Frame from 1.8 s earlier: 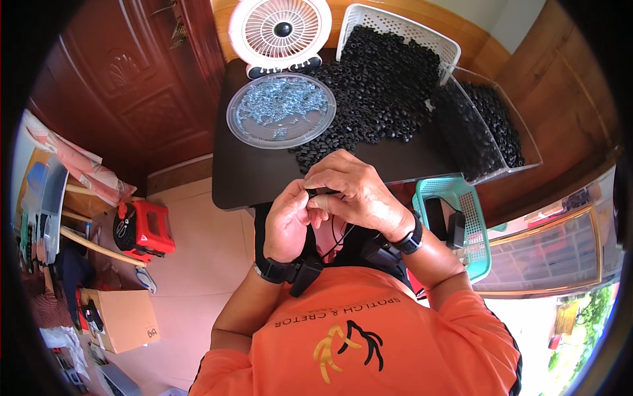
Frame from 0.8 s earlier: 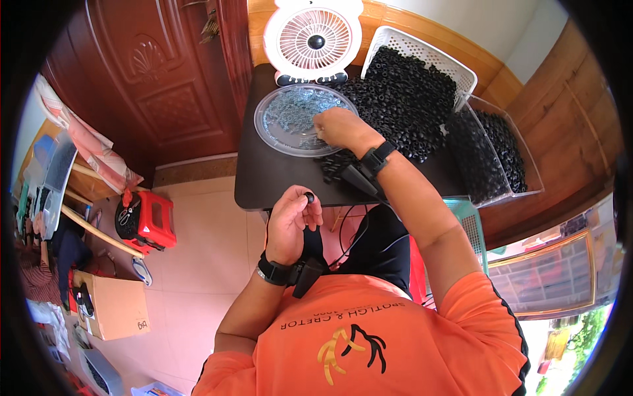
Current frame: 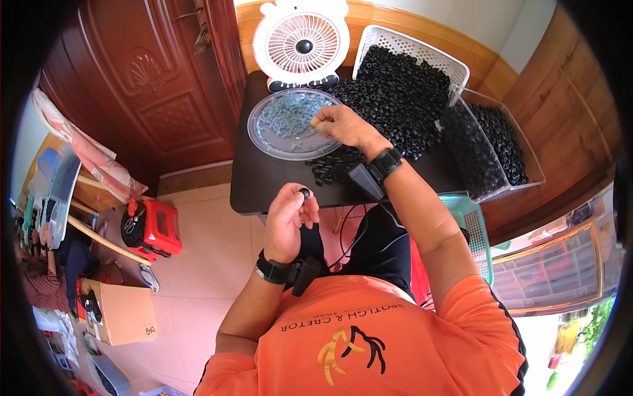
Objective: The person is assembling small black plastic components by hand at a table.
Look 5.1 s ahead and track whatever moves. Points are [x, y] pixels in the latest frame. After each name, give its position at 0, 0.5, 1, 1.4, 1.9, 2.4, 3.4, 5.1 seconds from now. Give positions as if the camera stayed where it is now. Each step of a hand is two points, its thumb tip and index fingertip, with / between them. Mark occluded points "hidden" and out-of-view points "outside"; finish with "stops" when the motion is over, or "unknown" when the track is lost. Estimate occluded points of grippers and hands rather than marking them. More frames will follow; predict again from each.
black plastic cylindrical housing: [305, 192] [311, 152] [300, 112] [303, 111] [294, 112] [308, 115] [299, 110] [315, 181]
left hand: [298, 193]/[308, 196] [305, 150]/[313, 151] [290, 107]/[300, 114] [293, 105]/[305, 108] [288, 109]/[297, 112] [302, 112]/[308, 117] [294, 108]/[303, 111] [310, 177]/[314, 185]
right hand: [316, 126]/[314, 125] [314, 145]/[310, 146] [309, 112]/[308, 112] [311, 105]/[312, 120] [320, 110]/[319, 109] [319, 109]/[318, 104] [366, 117]/[364, 111] [395, 169]/[395, 165]

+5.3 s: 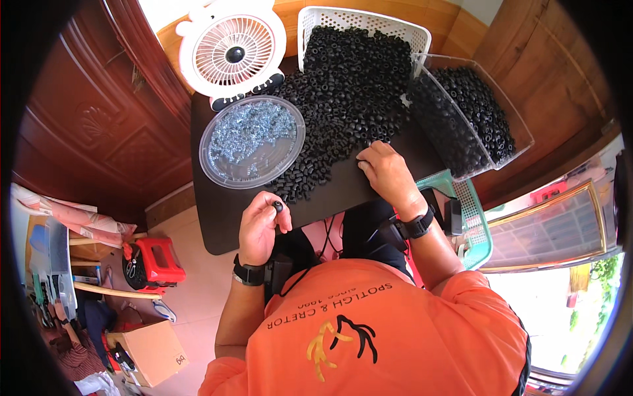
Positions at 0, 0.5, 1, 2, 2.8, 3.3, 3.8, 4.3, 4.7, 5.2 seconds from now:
black plastic cylindrical housing: [277, 206] [307, 210] [301, 210] [302, 209] [306, 204] [309, 207] [312, 210] [312, 214] hidden hidden
small black plastic cap: hidden [321, 180] [308, 196] [303, 205] [306, 199] hidden hidden hidden hidden hidden
left hand: [271, 206]/[279, 209] [301, 209]/[309, 212] [295, 210]/[305, 211] [303, 211]/[305, 210] [300, 206]/[308, 206] [304, 206]/[313, 213] [299, 210]/[320, 211] [300, 213]/[322, 217] [298, 215]/[316, 212] [299, 209]/[318, 211]
right hand: [364, 164]/[363, 159] [329, 182]/[323, 175] [316, 199]/[308, 191] [309, 201]/[311, 197] [308, 217]/[305, 191] [310, 221]/[306, 201] [310, 222]/[311, 193] [310, 225]/[310, 201] [305, 227]/[303, 207] [309, 222]/[309, 200]

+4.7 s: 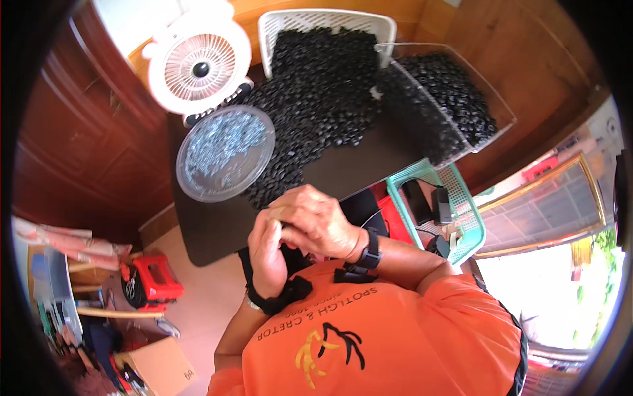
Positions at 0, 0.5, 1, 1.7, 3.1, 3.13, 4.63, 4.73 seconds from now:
black plastic cylindrical housing: hidden hidden hidden hidden [279, 219] [278, 221] [235, 227] [234, 228]
left hand: [271, 221]/[289, 217] [271, 215]/[292, 216] [271, 214]/[293, 225] [232, 213]/[253, 213] [267, 218]/[282, 217] [267, 219]/[282, 218] [229, 229]/[239, 227] [228, 231]/[237, 227]
right hand: [279, 233]/[273, 214] [284, 228]/[280, 206] [286, 227]/[284, 214] [461, 105]/[465, 98] [281, 226]/[282, 209] [281, 229]/[281, 212] [243, 166]/[246, 163] [243, 164]/[244, 161]

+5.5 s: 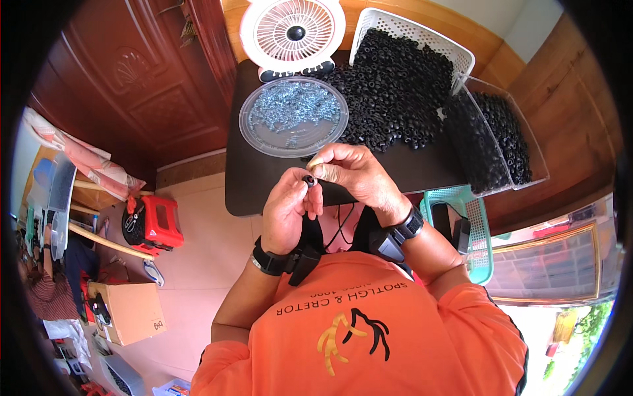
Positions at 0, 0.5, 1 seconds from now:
black plastic cylindrical housing: [310, 180] [318, 185] [322, 189]
left hand: [300, 181]/[311, 181] [309, 182]/[324, 183] [317, 185]/[325, 193]
right hand: [316, 170]/[311, 168] [325, 191]/[322, 177] [384, 162]/[384, 156]

